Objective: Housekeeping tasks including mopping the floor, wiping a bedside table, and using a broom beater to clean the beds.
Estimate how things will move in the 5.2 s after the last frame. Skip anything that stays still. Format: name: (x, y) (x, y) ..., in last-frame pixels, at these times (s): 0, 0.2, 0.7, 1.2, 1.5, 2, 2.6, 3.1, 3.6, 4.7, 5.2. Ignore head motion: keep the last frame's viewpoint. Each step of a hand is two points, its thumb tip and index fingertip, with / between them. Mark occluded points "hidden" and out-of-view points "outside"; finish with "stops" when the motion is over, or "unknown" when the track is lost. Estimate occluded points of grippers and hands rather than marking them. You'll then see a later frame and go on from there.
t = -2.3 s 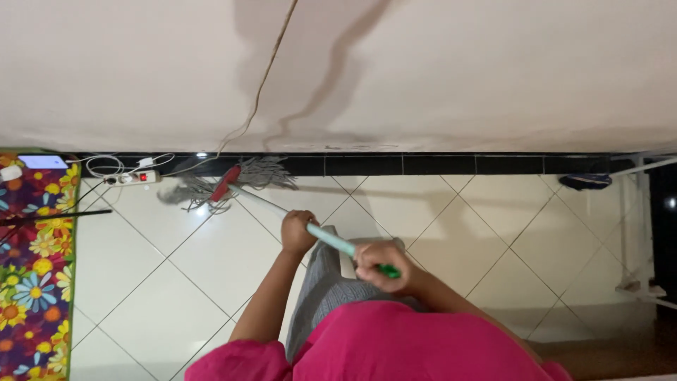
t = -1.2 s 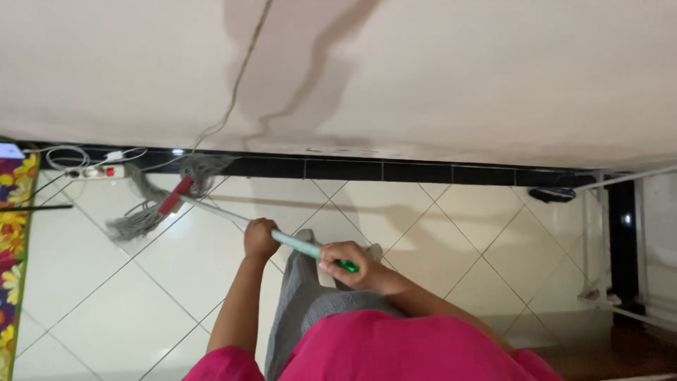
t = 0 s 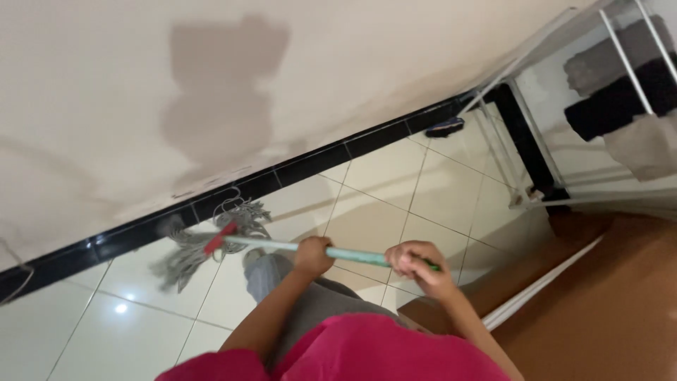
string mop with green handle: (277, 244) (352, 207) (358, 190) (408, 139) (429, 131) (370, 184) (403, 221) (348, 314) outside outside (402, 377)
left hand: (331, 254)/(331, 250) (386, 229)/(387, 225) (402, 221)/(394, 217) (442, 178)/(442, 176) (457, 168)/(457, 167) (412, 195)/(409, 194) (437, 195)/(433, 196) (379, 263)/(376, 264) (398, 314)/(398, 311) (384, 373)/(378, 370) (405, 305)/(405, 306)
right hand: (405, 261)/(410, 274) (444, 252)/(457, 269) (489, 218)/(497, 231) (528, 152)/(532, 169) (501, 164)/(521, 167) (519, 173)/(525, 185) (554, 170)/(545, 182) (464, 270)/(472, 273) outside/(508, 380) outside (514, 329)/(513, 323)

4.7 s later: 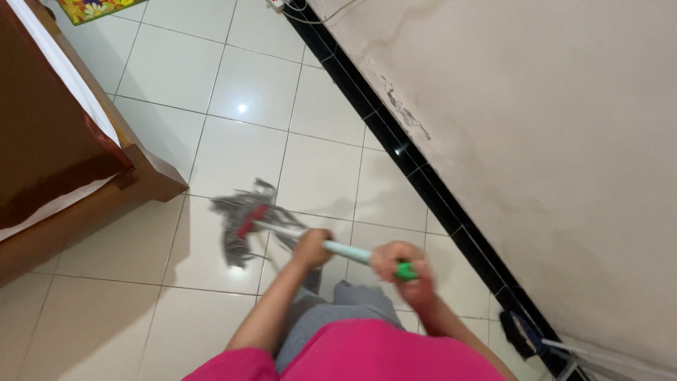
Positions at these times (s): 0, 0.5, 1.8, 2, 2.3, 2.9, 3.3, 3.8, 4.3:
string mop with green handle: (292, 234) (354, 251) (474, 217) (470, 208) (419, 258) (551, 252) (508, 299) (541, 296) (563, 364)
left hand: (334, 248)/(333, 244) (391, 266)/(389, 267) (498, 237)/(496, 234) (494, 227)/(492, 223) (439, 251)/(433, 252) (570, 243)/(564, 243) (505, 274)/(502, 273) (548, 266)/(543, 264) (553, 315)/(549, 313)
right hand: (419, 263)/(396, 276) (496, 300)/(489, 310) (617, 272)/(617, 278) (612, 256)/(611, 258) (560, 250)/(558, 259) outside (664, 312)/(656, 307) outside outside

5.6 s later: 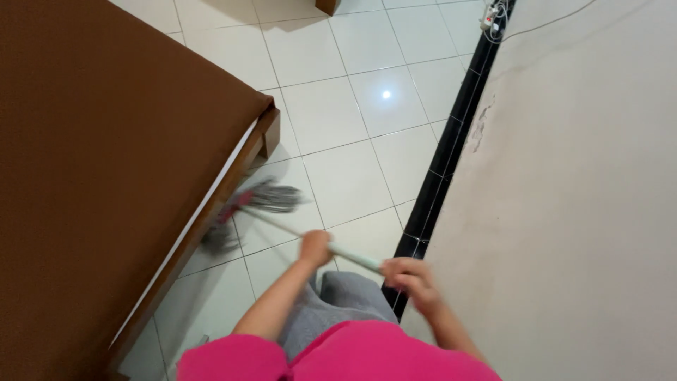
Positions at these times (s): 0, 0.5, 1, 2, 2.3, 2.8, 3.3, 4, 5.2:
string mop with green handle: (288, 229) (374, 254) (354, 267) (370, 289) (273, 302) (325, 275) (328, 238) (332, 279) outside
left hand: (334, 252)/(327, 248) (419, 285)/(418, 283) (399, 300)/(398, 297) (421, 320)/(420, 316) (321, 319)/(319, 316) (374, 297)/(374, 292) (359, 280)/(354, 275) (339, 330)/(350, 330) outside
right hand: (400, 277)/(393, 282) (503, 324)/(504, 340) (493, 374)/(494, 374) outside outside (464, 342)/(465, 357) (388, 345)/(397, 350) outside outside

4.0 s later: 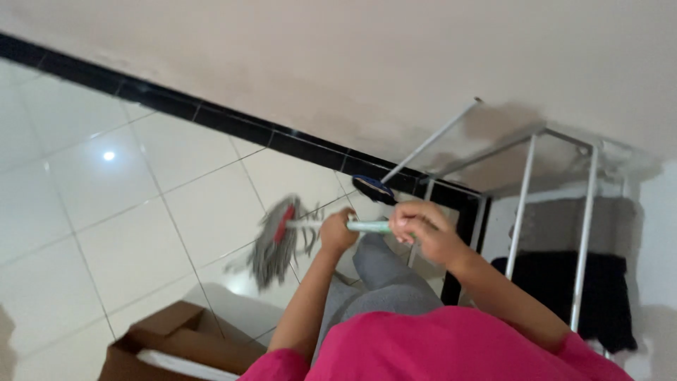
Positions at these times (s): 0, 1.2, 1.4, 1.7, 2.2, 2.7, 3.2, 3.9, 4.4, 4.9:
string mop with green handle: (315, 224) (450, 172) (436, 166) (437, 154) (443, 164) (443, 164) hidden hidden hidden hidden
left hand: (354, 224)/(353, 213) (460, 188)/(453, 154) (412, 194)/(402, 177) (390, 204)/(382, 191) (365, 213)/(353, 202) (253, 224)/(234, 207) (37, 363)/outside outside outside outside
right hand: (402, 217)/(411, 233) (575, 83)/(565, 95) (495, 92)/(494, 103) (497, 82)/(508, 77) (482, 114)/(521, 98) (310, 155)/(317, 118) (36, 278)/outside outside outside outside

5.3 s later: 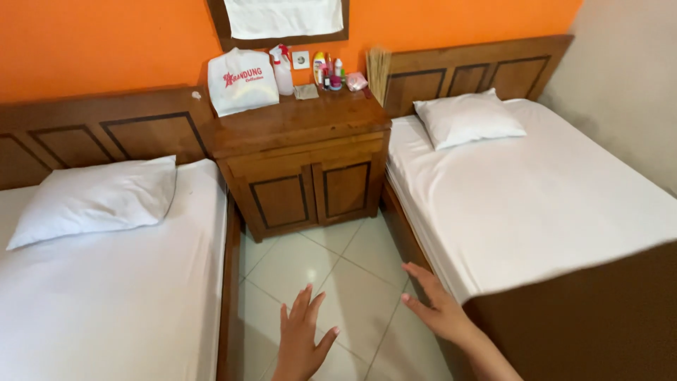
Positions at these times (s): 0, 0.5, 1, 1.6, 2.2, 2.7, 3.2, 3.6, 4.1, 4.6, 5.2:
small beige wiping cloth: (306, 92) (306, 92) (306, 92) (308, 98) (333, 115) (336, 123) (324, 129) (348, 109) (327, 124) (369, 117) (339, 109)
left hand: (337, 328)/(322, 292) (288, 210)/(277, 194) (275, 160)/(265, 153) (268, 181)/(251, 180) (283, 121)/(274, 118) (295, 105)/(293, 100) (280, 115)/(280, 110) (275, 120)/(273, 114) (289, 122)/(285, 119) (302, 111)/(299, 107) (279, 120)/(271, 117)
right hand: (406, 295)/(408, 264) (345, 177)/(348, 161) (314, 122)/(317, 115) (296, 105)/(301, 95) (326, 126)/(327, 114) (335, 133)/(339, 120) (313, 142)/(322, 136) (343, 120)/(342, 107) (321, 141)/(317, 132) (360, 126)/(367, 114) (329, 117)/(335, 108)

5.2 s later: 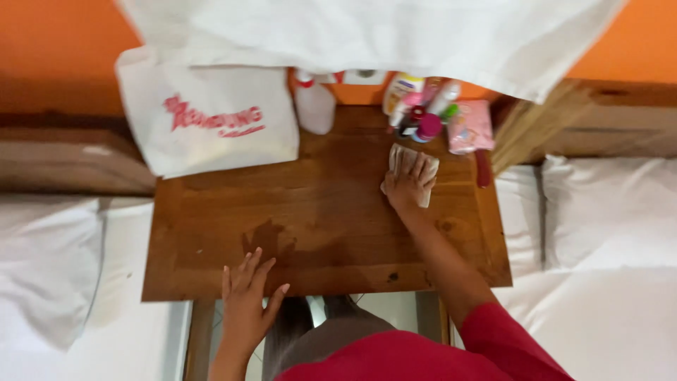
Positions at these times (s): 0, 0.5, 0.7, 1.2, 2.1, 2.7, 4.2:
small beige wiping cloth: (410, 173) (330, 193) (346, 172) (193, 233) (234, 193) (350, 149) (448, 244)
left hand: (284, 285)/(271, 260) (231, 297)/(213, 274) (204, 308)/(184, 285) (147, 324)/(124, 307) (230, 344)/(203, 332) (256, 298)/(236, 276) (313, 220)/(320, 196)
right hand: (386, 176)/(401, 155) (318, 218)/(316, 191) (324, 177)/(334, 154) (194, 256)/(169, 239) (235, 216)/(216, 195) (336, 165)/(336, 142) (421, 241)/(440, 231)

